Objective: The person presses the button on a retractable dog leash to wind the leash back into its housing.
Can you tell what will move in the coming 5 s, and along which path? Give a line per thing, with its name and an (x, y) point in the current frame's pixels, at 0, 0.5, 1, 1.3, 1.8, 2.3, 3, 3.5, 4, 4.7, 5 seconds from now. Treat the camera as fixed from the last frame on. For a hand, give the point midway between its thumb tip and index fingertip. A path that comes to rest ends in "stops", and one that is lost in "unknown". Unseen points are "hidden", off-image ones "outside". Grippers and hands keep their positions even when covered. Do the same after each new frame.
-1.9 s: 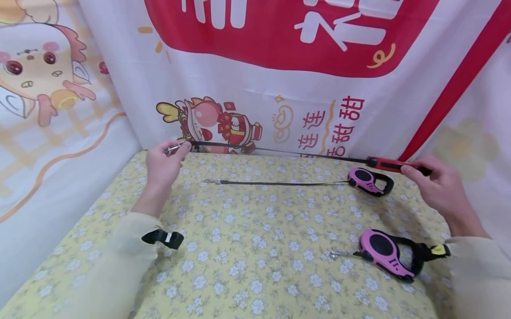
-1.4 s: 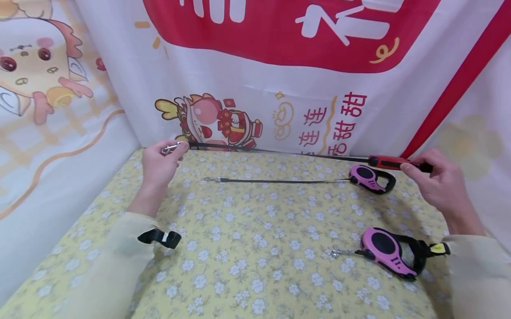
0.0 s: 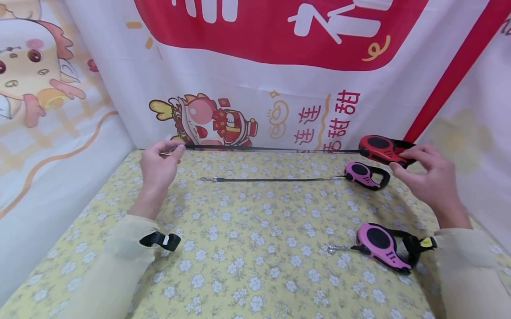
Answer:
red retractable dog leash: (383, 150) (383, 152) (379, 154) (377, 153) (376, 154) (373, 155) (371, 155) (369, 155) (367, 156) stops
left hand: (180, 144) (188, 148) (190, 147) (190, 149) (192, 149) (192, 150) (195, 153) (195, 152) (195, 151) (198, 152) (199, 152)
right hand: (390, 162) (389, 163) (388, 162) (384, 162) (383, 162) (380, 162) (377, 163) (376, 163) (373, 163) stops

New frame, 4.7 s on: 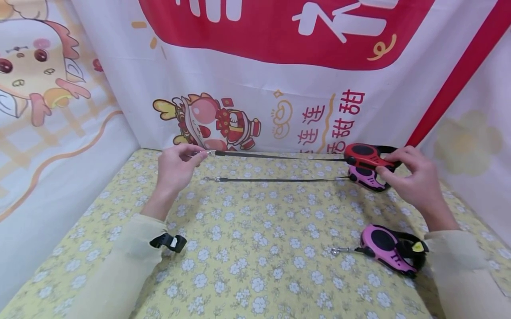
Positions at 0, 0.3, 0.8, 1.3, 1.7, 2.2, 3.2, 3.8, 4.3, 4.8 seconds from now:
red retractable dog leash: (369, 157) (368, 157) (366, 158) (363, 158) (362, 158) (357, 158) (354, 160) (352, 161) stops
left hand: (201, 151) (202, 152) (204, 152) (207, 154) (207, 155) (207, 155) (210, 156) (212, 156) (216, 159) (219, 159)
right hand: (374, 165) (373, 165) (372, 165) (370, 166) (368, 165) (365, 166) (362, 168) (360, 169) stops

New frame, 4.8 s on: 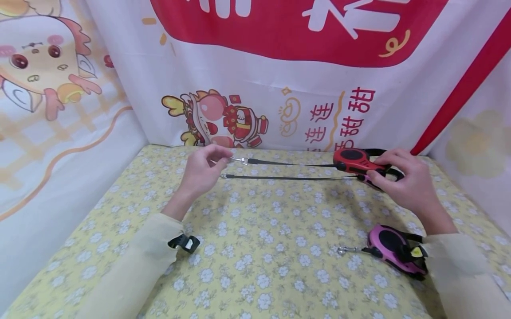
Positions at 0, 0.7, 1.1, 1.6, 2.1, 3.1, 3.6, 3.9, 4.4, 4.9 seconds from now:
red retractable dog leash: (359, 161) (356, 163) (356, 162) (355, 162) (353, 162) (351, 163) (349, 163) (348, 163) (346, 163) (343, 164)
left hand: (226, 156) (228, 157) (229, 158) (231, 159) (230, 159) (231, 159) (231, 160) (232, 160) (234, 161) (237, 164)
right hand: (366, 170) (364, 171) (365, 170) (363, 171) (361, 172) (359, 172) (356, 173) (354, 173) stops

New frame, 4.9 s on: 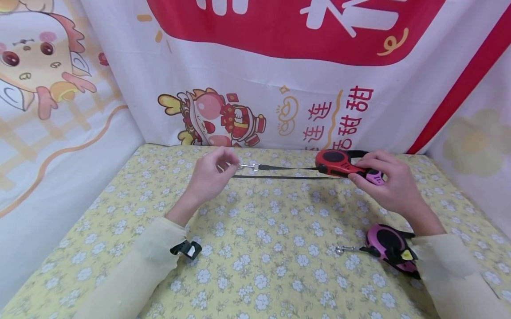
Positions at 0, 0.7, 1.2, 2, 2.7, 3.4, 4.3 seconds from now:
red retractable dog leash: (341, 163) (338, 163) (336, 163) (334, 165) (330, 166) (327, 167) (321, 169)
left hand: (234, 163) (237, 164) (240, 165) (245, 169) (245, 168) (249, 170) (256, 175)
right hand: (349, 174) (345, 174) (344, 175) (342, 176) (338, 178) (334, 180) (330, 181)

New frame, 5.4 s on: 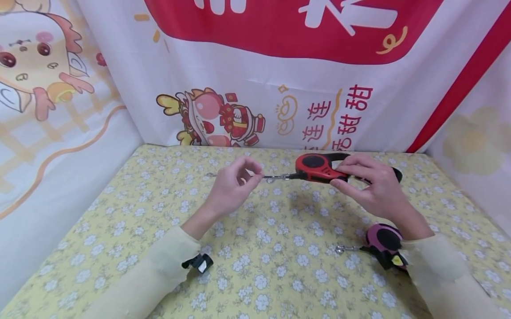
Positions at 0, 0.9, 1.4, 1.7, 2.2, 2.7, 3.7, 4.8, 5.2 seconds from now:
red retractable dog leash: (321, 167) (369, 185) (383, 200) (387, 206) stops
pink retractable dog leash: (386, 175) (386, 175) (386, 175) (386, 175) (386, 175) (386, 175) (371, 173) (386, 156) (386, 155)
left hand: (258, 174) (305, 191) (329, 202) (331, 207) (297, 192) (242, 174) (224, 184) (208, 148) (199, 147)
right hand: (328, 179) (376, 195) (391, 210) (393, 221) (399, 192) (385, 179) (382, 183) (387, 171) (387, 168)

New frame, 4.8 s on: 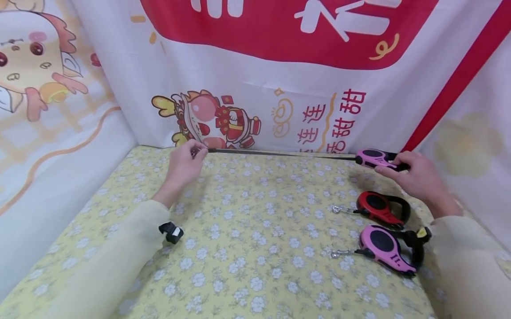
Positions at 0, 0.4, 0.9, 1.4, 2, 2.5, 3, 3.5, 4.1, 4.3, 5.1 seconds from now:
left hand: (204, 150) (195, 149) (193, 149) (196, 150) (200, 151) stops

